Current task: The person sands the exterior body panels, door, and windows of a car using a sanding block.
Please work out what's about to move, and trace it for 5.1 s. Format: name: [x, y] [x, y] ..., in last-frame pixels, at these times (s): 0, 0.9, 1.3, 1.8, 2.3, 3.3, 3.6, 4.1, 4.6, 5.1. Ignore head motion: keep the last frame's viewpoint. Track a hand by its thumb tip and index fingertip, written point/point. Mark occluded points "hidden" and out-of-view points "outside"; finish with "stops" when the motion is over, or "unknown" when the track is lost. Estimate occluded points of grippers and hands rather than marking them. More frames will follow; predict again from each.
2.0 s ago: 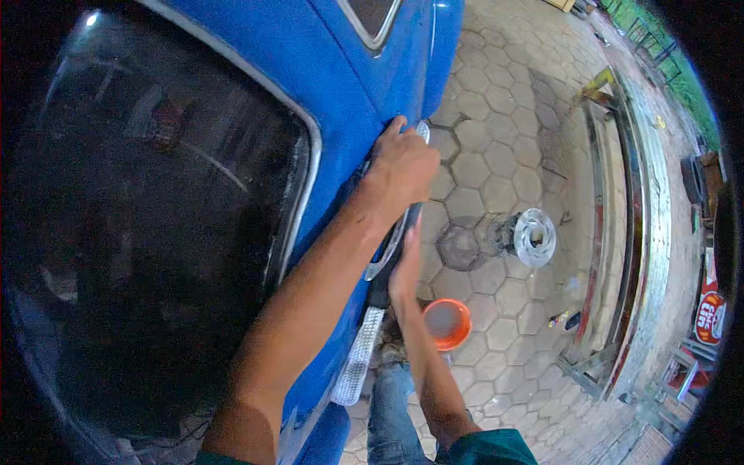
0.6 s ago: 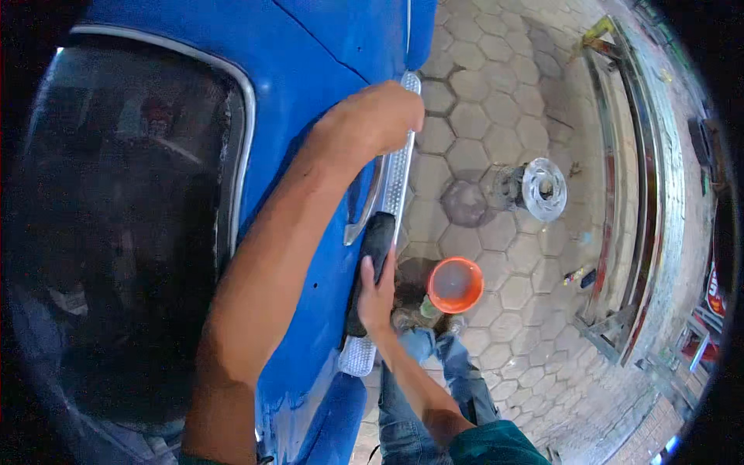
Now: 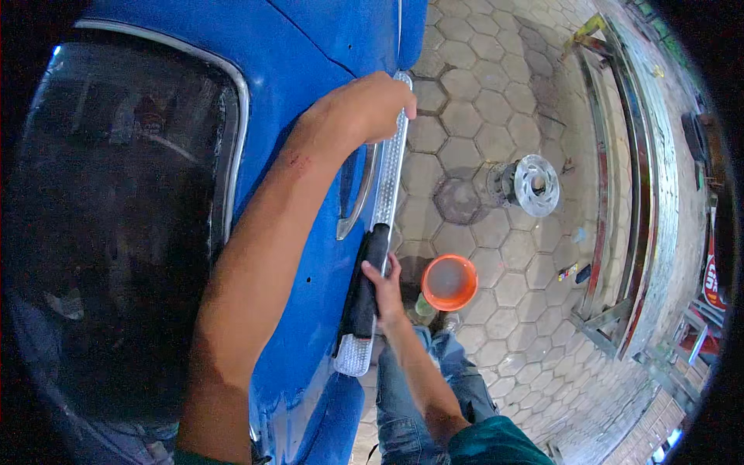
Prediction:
black and blue folded cloth: [366, 282] [484, 215] [464, 180] [456, 170] [476, 148] [484, 160] [457, 186] [368, 248] [362, 267] [362, 256]
left hand: [380, 120]/[401, 116] [477, 173]/[447, 176] [473, 133]/[479, 114] [464, 186]/[455, 110] [487, 144]/[478, 123] [495, 147]/[482, 117] [463, 165]/[443, 133] [410, 111]/[394, 103] [408, 108]/[391, 104] [407, 115]/[390, 107]
right hand: [363, 264]/[386, 252] [539, 208]/[501, 169] [497, 158]/[489, 144] [483, 144]/[487, 133] [461, 152]/[507, 131] [439, 216]/[505, 139] [424, 210]/[473, 165] [371, 234]/[388, 213] [367, 261]/[387, 238] [359, 254]/[380, 233]

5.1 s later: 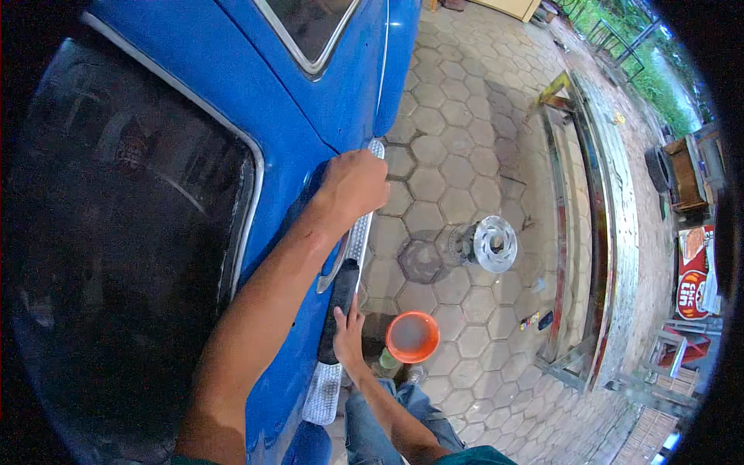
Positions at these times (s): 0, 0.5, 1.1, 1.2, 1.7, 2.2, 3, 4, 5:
black and blue folded cloth: [339, 308] [337, 313] [344, 309] [355, 279] [350, 291] [345, 338] [311, 261] [313, 370] [296, 432]
left hand: [387, 187]/[373, 179] [383, 191]/[369, 185] [358, 200]/[367, 186] [362, 202]/[370, 186] [362, 192]/[369, 179] [369, 171]/[380, 169] [272, 305]/[277, 263] [253, 300]/[250, 256] outside
right hand: [337, 306]/[357, 289] [339, 304]/[357, 293] [348, 293]/[358, 294] [355, 269]/[366, 268] [353, 276]/[363, 276] [346, 330]/[362, 316] [295, 257]/[351, 227] [304, 367]/[332, 353] [288, 447]/[302, 425]

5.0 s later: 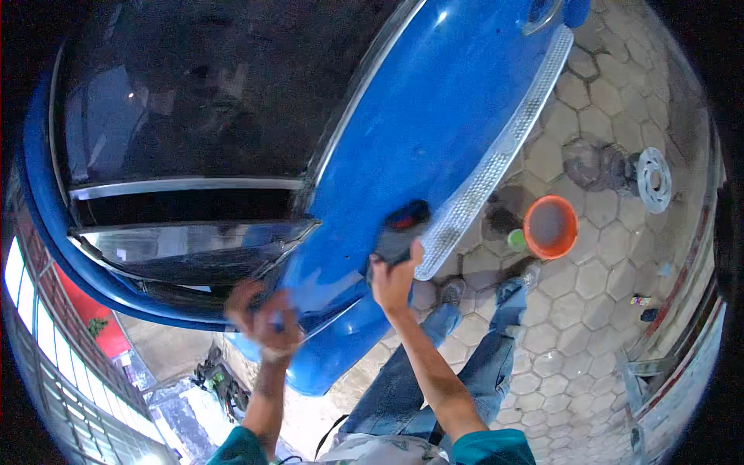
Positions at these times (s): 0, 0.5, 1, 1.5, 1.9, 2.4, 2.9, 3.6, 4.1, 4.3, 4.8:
black and blue folded cloth: [398, 238] [383, 263] [351, 286] [350, 261] [325, 276] [291, 316] [343, 252] [280, 280] [293, 251] [287, 284] [272, 262]
left hand: [282, 301]/[280, 290] [232, 329]/[228, 312] [230, 318]/[232, 309] [233, 319]/[236, 314] [237, 316]/[239, 311] [239, 333]/[230, 323] [238, 326]/[236, 303] [235, 323]/[231, 309] [236, 320]/[234, 309] [237, 320]/[237, 310] [240, 320]/[233, 317]
right hand: [378, 253]/[409, 233] [367, 265]/[399, 262] [315, 296]/[355, 285] [317, 281]/[355, 266] [298, 304]/[329, 280] [284, 332]/[286, 319] [320, 278]/[357, 258] [265, 295]/[258, 274] [276, 274]/[296, 241] [272, 290]/[286, 262] [258, 274]/[271, 244]

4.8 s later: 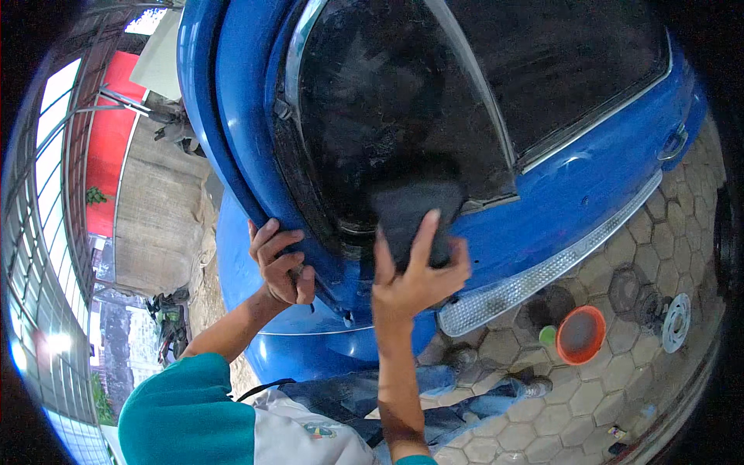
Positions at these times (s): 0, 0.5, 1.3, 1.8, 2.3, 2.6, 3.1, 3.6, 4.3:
black and blue folded cloth: [417, 221] [464, 118] [571, 151] [550, 19] [500, 27] hidden hidden [643, 84] hidden
left hand: [305, 265]/[301, 256] [309, 271]/[295, 260] [301, 277]/[300, 265] [312, 278]/[312, 267] outside unknown
right hand: [382, 225]/[437, 200] [376, 156]/[431, 105] [539, 151]/[593, 137] [493, 48]/[545, 3] [469, 52]/outside unknown

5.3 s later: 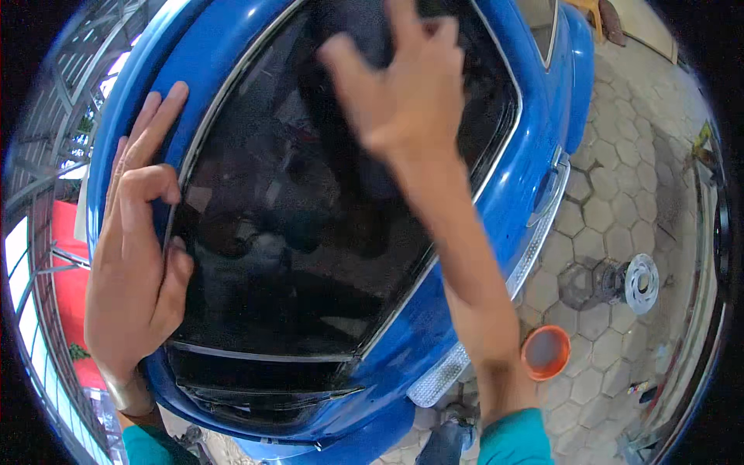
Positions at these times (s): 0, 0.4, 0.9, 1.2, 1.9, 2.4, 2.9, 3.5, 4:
black and blue folded cloth: [372, 58] [338, 246] [459, 275] [429, 295] [493, 268] [519, 216] [541, 177] [464, 369] [484, 364]
left hand: [146, 247]/[161, 192] [143, 217]/[152, 168] [138, 188]/[165, 155] [125, 208]/[166, 174] [434, 234]/[464, 214] [468, 192]/[497, 166] [477, 193]/[502, 162] [500, 184]/[507, 166] [484, 252]/[485, 226]
right hand: [357, 26]/outside [319, 285]/[336, 213] [436, 287]/[489, 245] [408, 311]/[456, 265] [471, 266]/[519, 242] [505, 204]/[546, 184] [528, 164]/[565, 147] [465, 354]/[481, 337] [485, 349]/[502, 330]

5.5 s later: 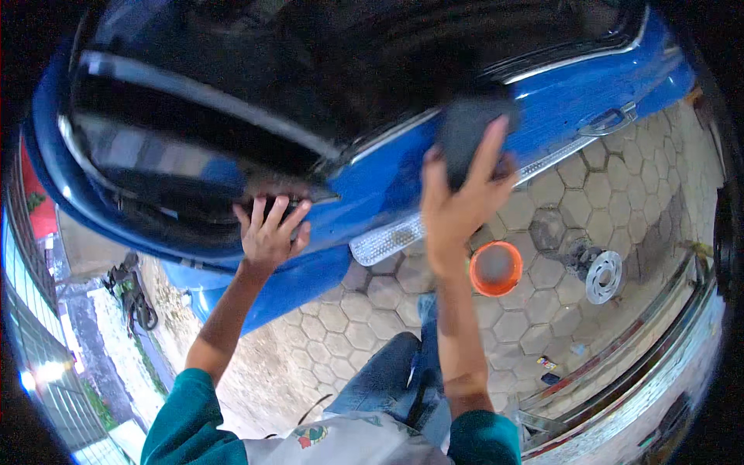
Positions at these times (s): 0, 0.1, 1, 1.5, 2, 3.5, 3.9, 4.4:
black and blue folded cloth: [477, 145] [485, 116] [447, 134] [472, 114] [457, 103] [440, 68] [428, 88] [447, 77]
left hand: [301, 221]/[305, 201] [306, 218]/[309, 195] [274, 184]/[246, 179] [279, 186]/[250, 181] [277, 188]/[247, 182] [276, 191]/[247, 183] [269, 201]/[240, 195] [397, 132]/[367, 94]
right hand: [423, 154]/[487, 121] [437, 130]/[491, 90] [445, 135]/[425, 102] [465, 134]/[423, 113] [443, 122]/[404, 88] [419, 94]/[373, 89] [395, 133]/[360, 118] [399, 139]/[375, 114]

